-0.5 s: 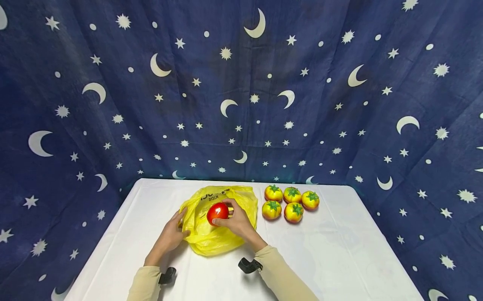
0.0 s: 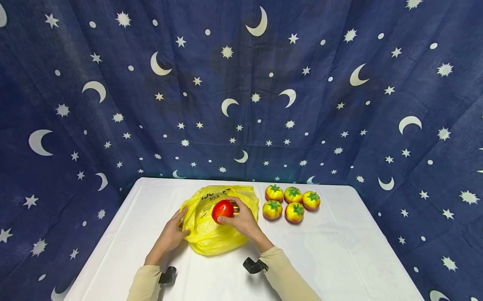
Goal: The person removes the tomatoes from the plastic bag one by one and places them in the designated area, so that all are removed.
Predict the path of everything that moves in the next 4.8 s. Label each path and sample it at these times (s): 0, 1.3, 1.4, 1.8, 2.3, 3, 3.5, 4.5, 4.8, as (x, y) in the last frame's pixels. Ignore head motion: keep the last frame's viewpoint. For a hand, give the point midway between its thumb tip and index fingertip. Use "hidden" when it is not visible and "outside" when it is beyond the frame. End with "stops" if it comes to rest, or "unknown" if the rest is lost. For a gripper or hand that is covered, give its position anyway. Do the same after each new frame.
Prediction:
red and yellow tomato: (223, 212) (239, 211) (242, 211) (250, 211) (261, 210) (276, 209) (283, 209) (298, 210) (305, 212)
right hand: (223, 210) (239, 208) (241, 209) (249, 209) (260, 208) (275, 208) (283, 207) (298, 207) (305, 210)

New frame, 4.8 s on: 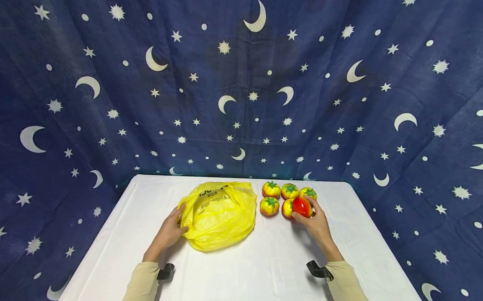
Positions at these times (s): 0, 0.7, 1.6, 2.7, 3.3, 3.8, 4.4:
red and yellow tomato: (302, 207) (311, 212) stops
right hand: (301, 205) (314, 205) (316, 208) (312, 211) (314, 215) (313, 214) (311, 208)

